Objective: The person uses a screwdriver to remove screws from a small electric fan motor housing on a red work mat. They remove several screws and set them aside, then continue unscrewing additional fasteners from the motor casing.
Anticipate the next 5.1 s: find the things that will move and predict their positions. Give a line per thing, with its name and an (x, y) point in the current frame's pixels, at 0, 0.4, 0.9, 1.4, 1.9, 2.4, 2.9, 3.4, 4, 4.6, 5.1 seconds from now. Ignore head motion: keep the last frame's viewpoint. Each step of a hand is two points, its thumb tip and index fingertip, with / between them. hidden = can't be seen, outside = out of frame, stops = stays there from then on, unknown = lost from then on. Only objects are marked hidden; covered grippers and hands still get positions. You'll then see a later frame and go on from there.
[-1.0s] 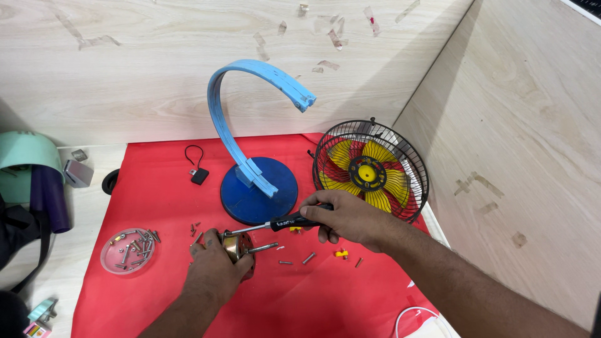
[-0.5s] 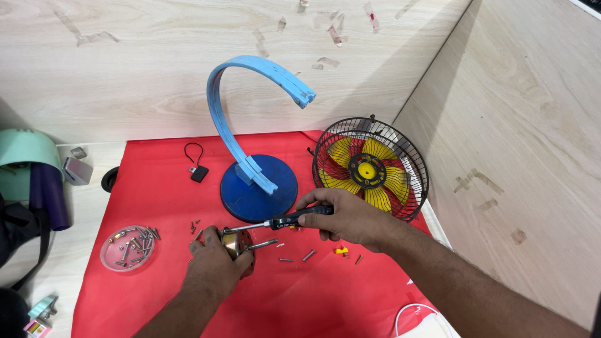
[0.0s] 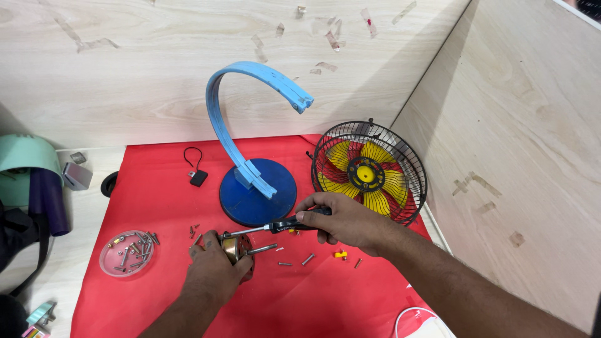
brass fan motor with shaft: (237, 252) (237, 251) (242, 257) (244, 262) (245, 261) (242, 261) (243, 258) (243, 255) stops
left hand: (250, 262)/(212, 238) (252, 259)/(215, 236) (255, 264)/(220, 242) (259, 269)/(222, 245) (258, 266)/(231, 241) (255, 268)/(226, 243) (255, 264)/(228, 237) stops
right hand: (297, 218)/(296, 221) (302, 210)/(300, 217) (307, 208)/(306, 216) (309, 210)/(305, 214) (305, 206)/(305, 216) (303, 210)/(303, 219) (305, 217)/(301, 214) (307, 207)/(306, 215) (305, 204)/(308, 220) (303, 212)/(304, 220) (303, 199)/(306, 222)

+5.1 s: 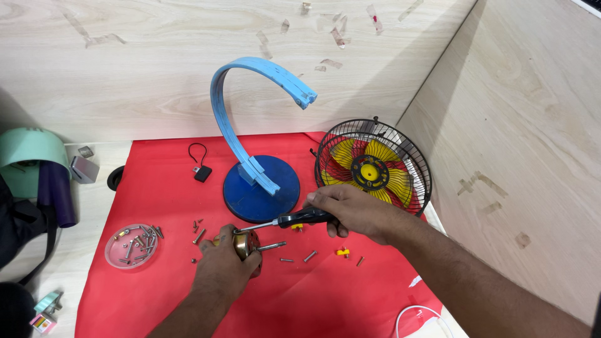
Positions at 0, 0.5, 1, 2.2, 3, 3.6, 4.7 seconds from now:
right hand: (308, 196)/(311, 218) (308, 209)/(306, 216) (306, 211)/(302, 211) (310, 206)/(309, 213) (310, 202)/(308, 206) (312, 191)/(315, 214) (315, 196)/(313, 202)

